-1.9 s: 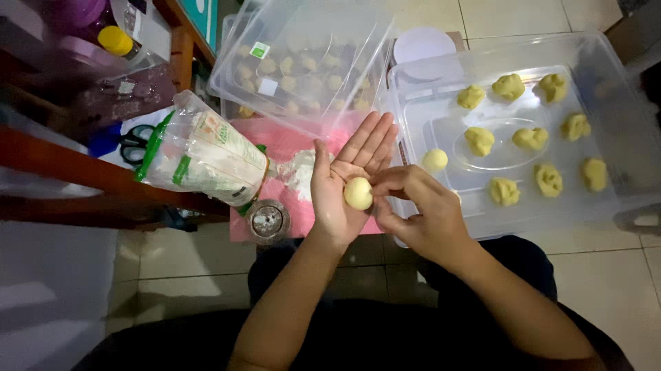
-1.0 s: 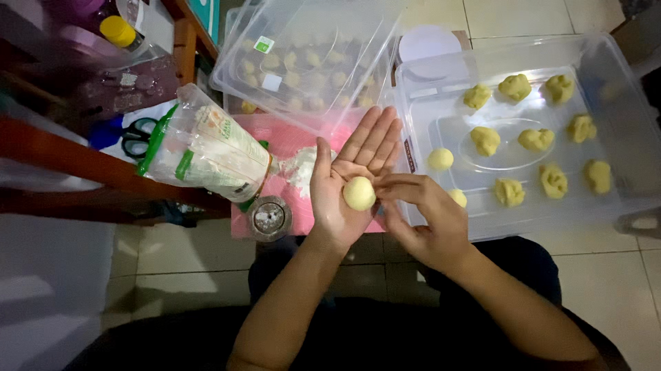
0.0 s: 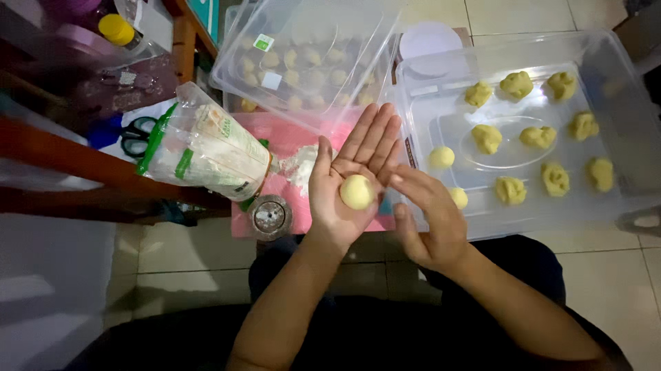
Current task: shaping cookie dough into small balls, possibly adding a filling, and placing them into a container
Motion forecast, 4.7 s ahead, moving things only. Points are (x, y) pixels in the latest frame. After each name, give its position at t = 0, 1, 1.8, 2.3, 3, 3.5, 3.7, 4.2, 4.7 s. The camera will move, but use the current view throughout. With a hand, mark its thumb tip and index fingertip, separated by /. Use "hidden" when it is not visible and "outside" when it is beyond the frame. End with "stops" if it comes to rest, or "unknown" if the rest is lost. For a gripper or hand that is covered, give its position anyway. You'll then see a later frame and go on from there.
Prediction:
yellow dough ball: (357, 192) (366, 194) (376, 200) (365, 193) (412, 160) (426, 171) (420, 171) (418, 161) (416, 176)
left hand: (323, 133)/(375, 107) (316, 135)/(385, 107) (326, 142)/(403, 117) (315, 137)/(381, 109) (385, 149)/(423, 148) (414, 158)/(428, 162) (392, 150)/(431, 162) (409, 161)/(413, 127) (404, 154)/(428, 142)
right hand: (399, 202)/(390, 178) (387, 207)/(388, 180) (393, 202)/(384, 194) (370, 217)/(377, 170) (410, 175)/(421, 141) (409, 186)/(414, 154) (423, 175)/(423, 165) (420, 180)/(432, 131) (437, 168)/(424, 155)

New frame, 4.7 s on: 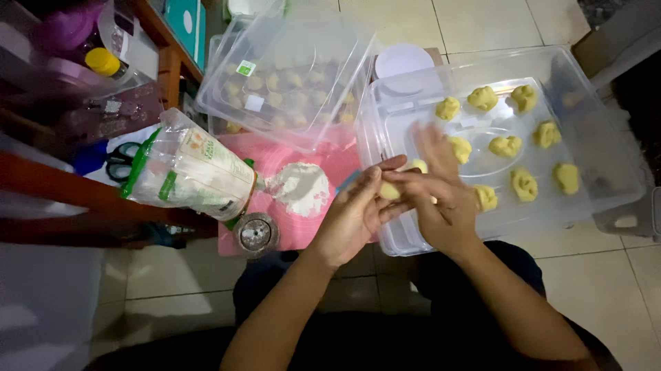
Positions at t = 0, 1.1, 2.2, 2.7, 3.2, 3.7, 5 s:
yellow dough ball: (388, 188) (386, 178) (384, 178) (393, 165) (388, 155) (326, 158) hidden
left hand: (376, 168)/(400, 156) (370, 170)/(388, 145) (373, 170)/(391, 148) (341, 175)/(367, 132) (358, 180)/(372, 140) (299, 190)/(299, 141) (217, 148)/(239, 123)
right hand: (405, 179)/(393, 168) (390, 192)/(402, 170) (389, 182)/(399, 174) (395, 180)/(406, 152) (412, 154)/(414, 132) (344, 162)/(347, 144) (301, 207)/(304, 214)

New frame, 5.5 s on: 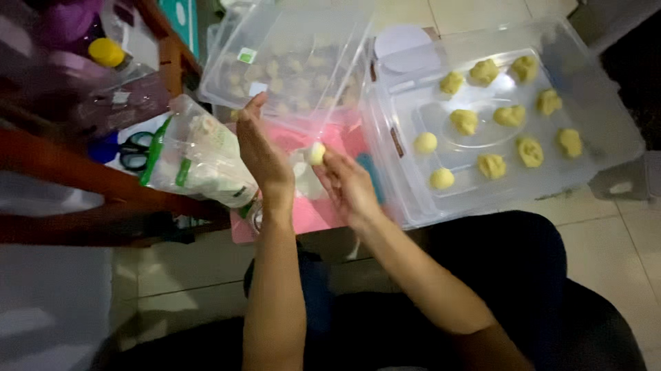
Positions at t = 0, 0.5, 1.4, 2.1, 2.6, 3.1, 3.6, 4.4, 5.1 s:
yellow dough ball: (316, 154) (403, 95) (407, 103) stops
yellow dough piece: (451, 83) (451, 83) hidden hidden hidden hidden hidden (337, 160) (332, 163)
left hand: (243, 118)/(263, 95) (290, 113)/(307, 100) (340, 106)/(350, 102) (340, 132)/(365, 117) (288, 134)/(324, 111) (288, 128)/(332, 106) (314, 126)/(351, 134) (293, 130)/(345, 111) (319, 137)/(347, 109)
right hand: (328, 154)/(325, 150) (407, 93)/(399, 81) (442, 93)/(434, 84) (349, 131)/(346, 110) (326, 152)/(318, 142) (288, 200)/(291, 182) (301, 191)/(300, 175) (313, 174)/(318, 154) (293, 191)/(295, 173)

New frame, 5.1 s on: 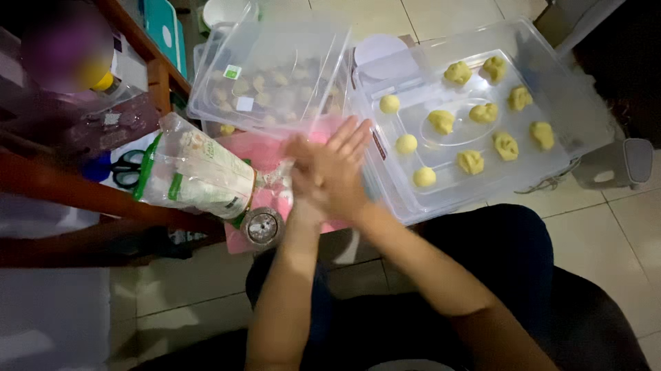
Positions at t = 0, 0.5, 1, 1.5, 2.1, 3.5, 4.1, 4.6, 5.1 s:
yellow dough piece: (321, 166) (317, 169) (309, 197) (326, 169) (330, 174) (321, 191) (317, 196) (332, 167) (326, 185)
left hand: (305, 140)/(331, 113) (269, 140)/(314, 114) (276, 136)/(320, 112) (297, 129)/(343, 114) (297, 136)/(341, 118) (275, 137)/(325, 109) (283, 141)/(335, 109) (304, 141)/(338, 134) (277, 136)/(326, 114)
right hand: (283, 191)/(284, 174) (303, 187)/(303, 166) (292, 200)/(298, 169) (296, 170)/(302, 146) (298, 179)/(308, 145) (298, 202)/(300, 168) (295, 201)/(301, 169) (303, 177)/(309, 143) (305, 199)/(315, 166)

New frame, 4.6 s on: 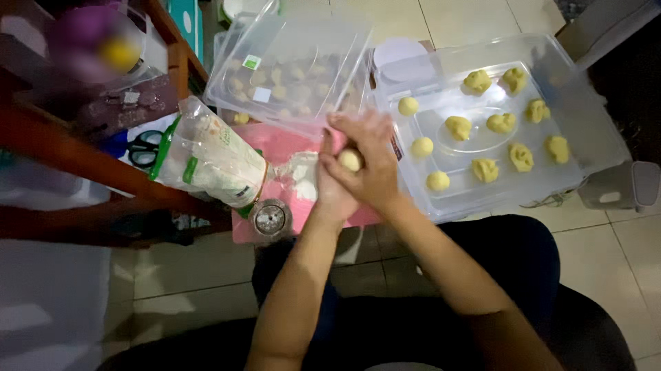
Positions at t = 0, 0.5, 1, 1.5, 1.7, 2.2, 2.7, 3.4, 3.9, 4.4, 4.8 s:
yellow dough piece: (350, 160) (342, 178) (350, 183) (362, 164) (348, 187) (358, 173) (347, 178) (359, 168) (347, 201) (361, 178) (347, 193)
left hand: (323, 132)/(357, 128) (297, 125)/(348, 106) (305, 124)/(352, 109) (303, 121)/(355, 116) (307, 129)/(360, 105) (330, 132)/(371, 114) (309, 130)/(351, 113) (304, 132)/(353, 109) (313, 132)/(368, 110) (321, 133)/(373, 114) (316, 128)/(374, 110)
right hand: (320, 167)/(330, 134) (321, 190)/(334, 157) (325, 178)/(335, 151) (339, 167)/(345, 149) (325, 192)/(334, 164) (331, 174)/(347, 142) (334, 188)/(349, 160) (338, 175)/(345, 150) (322, 208)/(339, 178) (330, 178)/(347, 146) (319, 200)/(340, 158)

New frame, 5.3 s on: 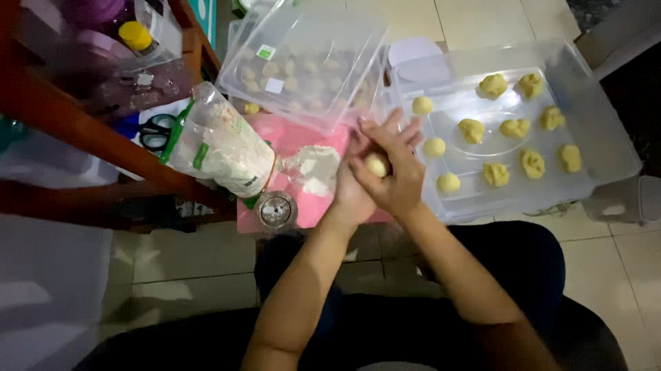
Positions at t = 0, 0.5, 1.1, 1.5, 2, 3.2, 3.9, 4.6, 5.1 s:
yellow dough piece: (376, 165) (353, 188) (355, 192) (360, 171) (349, 194) (348, 187) (361, 179) (379, 174) (386, 180)
left hand: (345, 127)/(396, 114) (317, 121)/(369, 107) (323, 129)/(377, 106) (313, 130)/(363, 105) (322, 137)/(370, 108) (328, 124)/(385, 109) (326, 121)/(383, 97) (344, 132)/(387, 108) (343, 134)/(401, 112)
right hand: (347, 167)/(359, 144) (331, 197)/(342, 164) (329, 191)/(339, 162) (341, 180)/(357, 151) (329, 195)/(341, 167) (326, 189)/(332, 165) (398, 174)/(400, 140) (395, 184)/(396, 171) (399, 181)/(400, 175)

